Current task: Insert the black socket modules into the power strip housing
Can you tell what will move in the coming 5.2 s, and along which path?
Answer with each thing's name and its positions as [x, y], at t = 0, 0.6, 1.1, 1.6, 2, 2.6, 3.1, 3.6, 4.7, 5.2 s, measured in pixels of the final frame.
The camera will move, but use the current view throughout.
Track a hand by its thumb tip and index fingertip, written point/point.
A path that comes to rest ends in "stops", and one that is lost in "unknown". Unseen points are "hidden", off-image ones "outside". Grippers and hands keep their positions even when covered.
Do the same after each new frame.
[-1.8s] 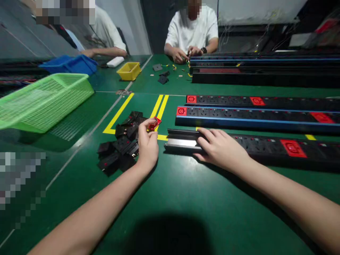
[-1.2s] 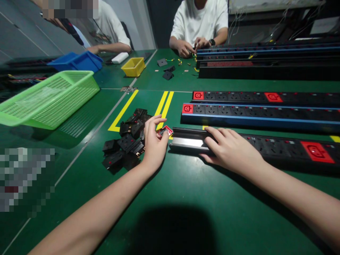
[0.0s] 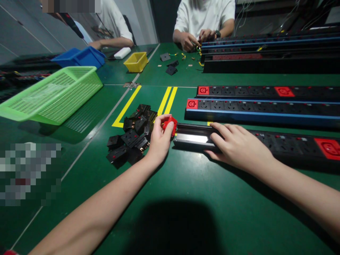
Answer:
red socket module: [170, 126] [171, 130] [170, 130] [171, 131] [177, 131] [201, 134] [211, 136] [211, 137] [214, 132] [219, 137]
left hand: [172, 122]/[170, 116] [168, 122]/[172, 123] [167, 121]/[172, 123] [167, 122]/[172, 123] [173, 126]/[171, 123] [189, 142]/[192, 137] [193, 149]/[201, 143] [193, 148]/[199, 143] [185, 134]/[179, 119] [170, 128]/[167, 119]
right hand: [210, 149]/[214, 138] [209, 149]/[214, 139] [209, 148]/[214, 138] [209, 149]/[214, 138] [209, 148]/[213, 138] [211, 151]/[212, 129] [213, 151]/[211, 130] [214, 150]/[208, 131] [212, 150]/[204, 140] [210, 152]/[215, 143]

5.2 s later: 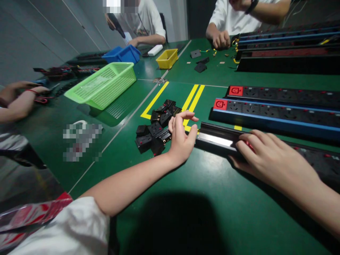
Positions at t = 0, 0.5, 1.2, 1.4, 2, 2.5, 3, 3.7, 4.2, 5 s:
black socket module: hidden [188, 128] [187, 126] [191, 125] [191, 122] [188, 120] [193, 117] [190, 120] [194, 128] [194, 129]
left hand: [195, 125]/[193, 116] [193, 127]/[195, 118] [192, 126]/[192, 117] [192, 127]/[192, 115] [193, 120]/[194, 115] [192, 121]/[188, 113] [198, 121]/[191, 110] [191, 114]/[188, 107] [194, 119]/[197, 116] [192, 121]/[195, 119]

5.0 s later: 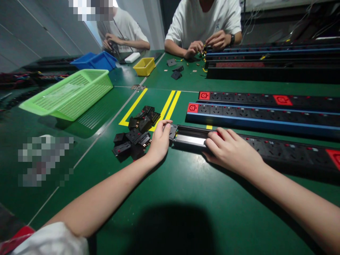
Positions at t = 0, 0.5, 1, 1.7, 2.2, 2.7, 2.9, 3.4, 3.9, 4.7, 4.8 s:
black socket module: [172, 132] [175, 133] [178, 133] [198, 137] [206, 138] [205, 139] [205, 142] hidden hidden hidden hidden
left hand: [169, 124]/[172, 123] [175, 129]/[174, 121] [180, 132]/[177, 120] [188, 139]/[189, 135] [189, 141]/[194, 135] [179, 131]/[178, 124] [179, 130]/[178, 124] [179, 130]/[178, 124] [174, 130]/[173, 122] [171, 130]/[165, 117] [171, 130]/[165, 117]
right hand: [207, 150]/[211, 144] [207, 151]/[210, 143] [208, 151]/[209, 133] [207, 152]/[203, 125] [208, 152]/[199, 129] [207, 151]/[197, 132] [207, 151]/[195, 136] [205, 151]/[197, 142] [204, 150]/[211, 147] stops

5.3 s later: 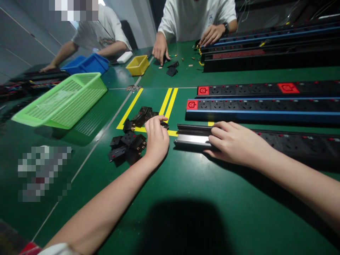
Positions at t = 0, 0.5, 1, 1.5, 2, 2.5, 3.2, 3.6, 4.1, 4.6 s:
black socket module: [164, 125] [164, 130] [165, 135] [165, 132] [166, 130] [164, 131] [169, 125] [168, 125] [168, 131] [172, 133]
left hand: [161, 129]/[167, 121] [165, 127]/[163, 120] [160, 127]/[156, 123] [160, 125]/[157, 122] [162, 126]/[160, 118] [164, 128]/[158, 120] [168, 126]/[163, 124] [168, 127]/[165, 113] [162, 120]/[167, 121] [169, 122]/[172, 123]

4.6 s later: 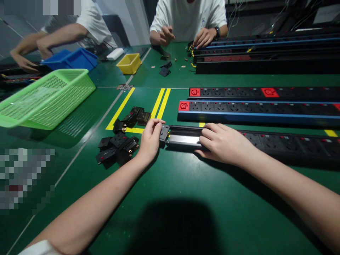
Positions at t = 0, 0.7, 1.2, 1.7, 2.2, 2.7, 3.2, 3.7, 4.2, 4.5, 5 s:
black socket module: [164, 134] [169, 134] [172, 134] [174, 134] [181, 135] [203, 138] [203, 139] [202, 140] hidden hidden hidden
left hand: [161, 123]/[164, 124] [163, 125]/[167, 121] [170, 130]/[168, 120] [173, 132]/[170, 119] [179, 134]/[171, 131] [185, 150]/[190, 142] [183, 147]/[186, 141] [136, 107]/[138, 103] [142, 117]/[146, 111] [149, 121]/[154, 117] [149, 121]/[155, 118]
right hand: [198, 148]/[205, 143] [198, 148]/[204, 143] [198, 149]/[204, 144] [200, 147]/[201, 141] [200, 149]/[196, 124] [200, 149]/[196, 124] [200, 149]/[196, 128] [200, 148]/[195, 133] [200, 149]/[191, 139] [199, 149]/[193, 141] [198, 147]/[202, 143]

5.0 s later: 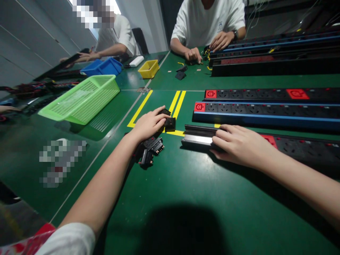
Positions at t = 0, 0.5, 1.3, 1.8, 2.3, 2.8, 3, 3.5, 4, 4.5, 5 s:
black socket module: [170, 124] [170, 124] [172, 125] [187, 120] [176, 127] [172, 126] [176, 130] [179, 132] [180, 133] [183, 133] [191, 134]
left hand: [166, 120]/[170, 118] [166, 122]/[172, 119] [170, 130]/[174, 119] [188, 121]/[187, 113] [180, 127]/[173, 119] [175, 127]/[170, 119] [175, 125]/[173, 117] [176, 124]/[177, 119] [176, 125]/[179, 122] [181, 127]/[183, 119] [192, 135]/[189, 119]

